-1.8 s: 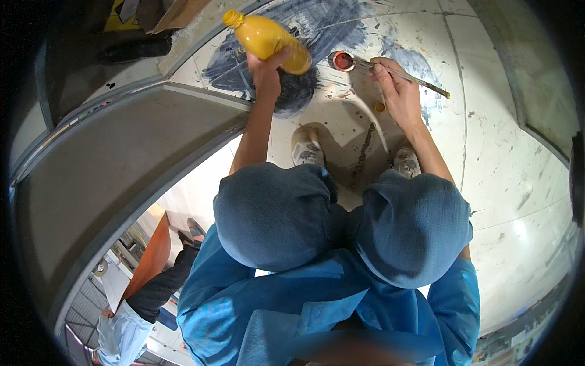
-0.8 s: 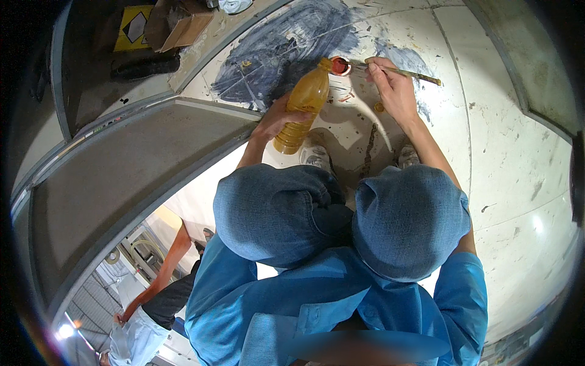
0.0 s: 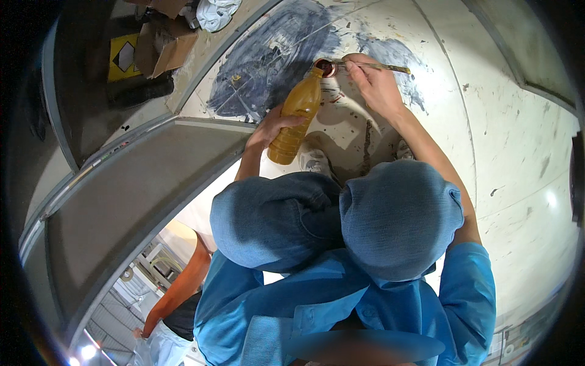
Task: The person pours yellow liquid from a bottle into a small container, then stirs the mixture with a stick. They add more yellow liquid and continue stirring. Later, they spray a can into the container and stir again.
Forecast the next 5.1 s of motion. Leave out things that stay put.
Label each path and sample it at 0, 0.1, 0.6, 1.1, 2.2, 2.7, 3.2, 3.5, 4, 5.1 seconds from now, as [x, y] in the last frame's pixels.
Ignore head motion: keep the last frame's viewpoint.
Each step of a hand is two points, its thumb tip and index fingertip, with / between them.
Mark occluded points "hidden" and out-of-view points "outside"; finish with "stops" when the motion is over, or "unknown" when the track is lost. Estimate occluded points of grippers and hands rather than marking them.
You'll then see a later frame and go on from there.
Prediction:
yellow plastic bottle: [296, 115] [295, 113] [296, 112] [297, 112] [296, 113] [298, 108] [299, 96] [295, 93] [285, 85] [239, 38]
long thin paintbrush (stirring stick): [371, 65] [371, 63] [371, 62] [372, 62] [373, 62] [374, 62] [377, 62] [377, 63] [379, 63] [361, 52]
left hand: [302, 119]/[301, 106] [301, 117]/[299, 106] [301, 113]/[303, 108] [301, 111]/[304, 108] [297, 110]/[304, 107] [307, 122]/[305, 98] [311, 117]/[293, 88] [308, 112]/[286, 83] [304, 100]/[279, 74] [340, 75]/[321, 53]

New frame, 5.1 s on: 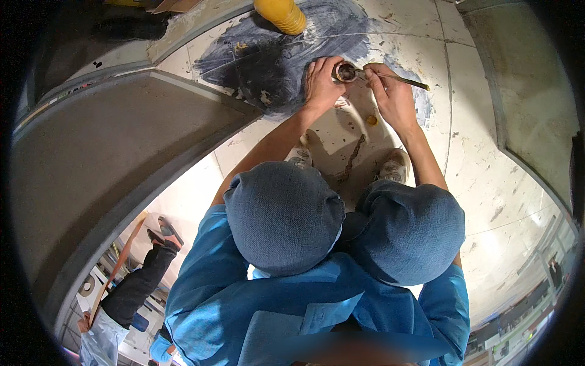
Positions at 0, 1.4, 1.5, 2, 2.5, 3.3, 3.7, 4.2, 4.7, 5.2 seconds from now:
small jar of red paint: [344, 72] [345, 81] [346, 81] [346, 82] [346, 83] [348, 83] [348, 84] [348, 82] stops
long thin paintbrush (stirring stick): [390, 77] [415, 91] [411, 91] [413, 95] [409, 94] [410, 97] [410, 98] [416, 101] [414, 102] [423, 100]
left hand: [348, 85]/[340, 58] [346, 91]/[343, 69] [347, 91]/[343, 70] [348, 92]/[344, 70] [347, 93]/[343, 70] [345, 94]/[344, 71] [345, 94]/[345, 72] [346, 92]/[345, 69] [348, 88]/[346, 64] [348, 89]/[347, 64]
right hand: [369, 74]/[367, 71] [389, 84]/[378, 92] [389, 84]/[379, 91] [387, 87]/[378, 91] [387, 88]/[378, 97] [386, 91]/[377, 102] [387, 91]/[378, 98] [392, 92]/[382, 96] [390, 93]/[384, 91] [398, 91]/[385, 95]

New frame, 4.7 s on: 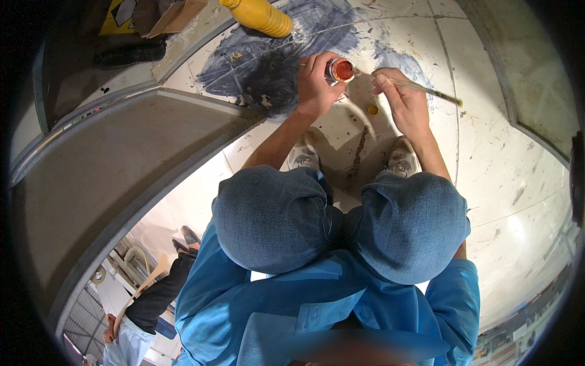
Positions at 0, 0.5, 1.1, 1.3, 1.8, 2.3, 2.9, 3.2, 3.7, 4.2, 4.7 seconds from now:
long thin paintbrush (stirring stick): [408, 84] [417, 80] [416, 84] [417, 85] [412, 88] [415, 90] [412, 95] [410, 87] [414, 90] [421, 93] [414, 95]
right hand: [381, 78]/[376, 78] [388, 75]/[378, 81] [388, 78]/[378, 80] [388, 78]/[378, 80] [387, 80]/[378, 84] [386, 81]/[377, 83] [383, 84]/[376, 90] [384, 83]/[379, 91] [387, 83]/[377, 88] [402, 84]/[389, 81] [385, 85]/[377, 84]

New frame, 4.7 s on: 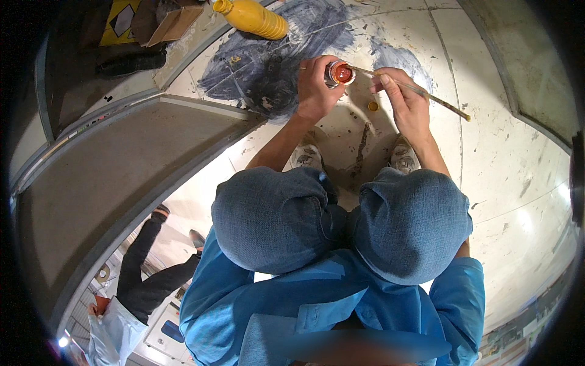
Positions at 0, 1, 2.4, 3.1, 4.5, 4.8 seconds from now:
long thin paintbrush (stirring stick): [412, 89] [416, 89] [415, 86] [428, 94] [425, 89] [425, 87]
right hand: [382, 80]/[375, 80] [394, 79]/[383, 76] [419, 86]/[409, 81] [422, 88]/[411, 82] [416, 83]/[406, 76] [414, 82]/[404, 76]

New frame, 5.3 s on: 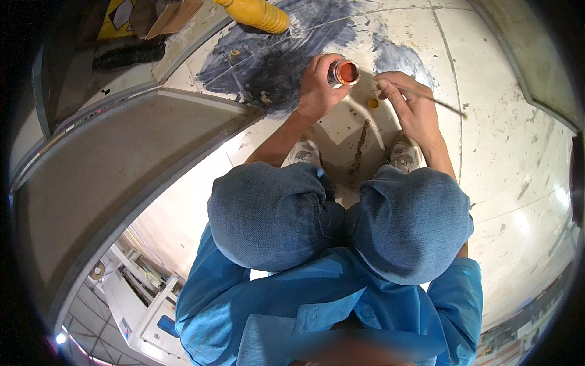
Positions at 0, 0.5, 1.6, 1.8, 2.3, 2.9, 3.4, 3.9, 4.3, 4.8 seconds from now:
long thin paintbrush (stirring stick): [413, 91] [417, 91] [419, 90] [420, 90] [427, 91] [424, 91] [422, 91] [428, 88] [426, 88] [421, 89]
right hand: [382, 84]/[376, 80] [389, 81]/[382, 84] [393, 83]/[382, 86] [393, 83]/[385, 84] [412, 83]/[402, 78] [390, 82]/[382, 80] [394, 79]/[384, 80] [408, 78]/[397, 73] [410, 80]/[400, 73] [388, 80]/[383, 74]

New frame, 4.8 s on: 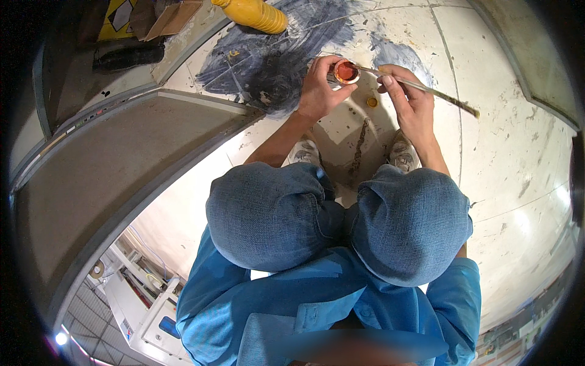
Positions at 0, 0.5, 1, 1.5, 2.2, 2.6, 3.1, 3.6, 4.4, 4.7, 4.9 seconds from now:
yellow plastic bottle: [251, 12] [251, 12] [251, 12] [251, 12] [251, 12] [251, 12] [251, 12] [251, 12] [251, 12] [254, 9] [275, 29]
small jar of red paint: [344, 73] [352, 83] [350, 81] [351, 82] [351, 82] [351, 84] [350, 82] [342, 72] [327, 49] stops
long thin paintbrush (stirring stick): [420, 87] [420, 64] [418, 70] [424, 75] [423, 79] [424, 82] [416, 84] [415, 72] [390, 58] [389, 54] [395, 52]
left hand: [353, 88]/[341, 62] [355, 98]/[351, 71] [354, 95]/[350, 68] [352, 95]/[350, 69] [352, 95]/[350, 68] [353, 95]/[350, 69] [353, 95]/[348, 68] [348, 86]/[340, 60] [294, 42]/[265, 37] [279, 10]/outside [293, 43]/[268, 20]
right hand: [386, 78]/[381, 72] [389, 73]/[382, 75] [388, 77]/[382, 77] [390, 78]/[383, 78] [389, 81]/[383, 80] [388, 81]/[382, 84] [386, 84]/[383, 88] [385, 72]/[379, 74] [359, 55]/[358, 50] [360, 51]/[358, 51] [366, 50]/[363, 50]

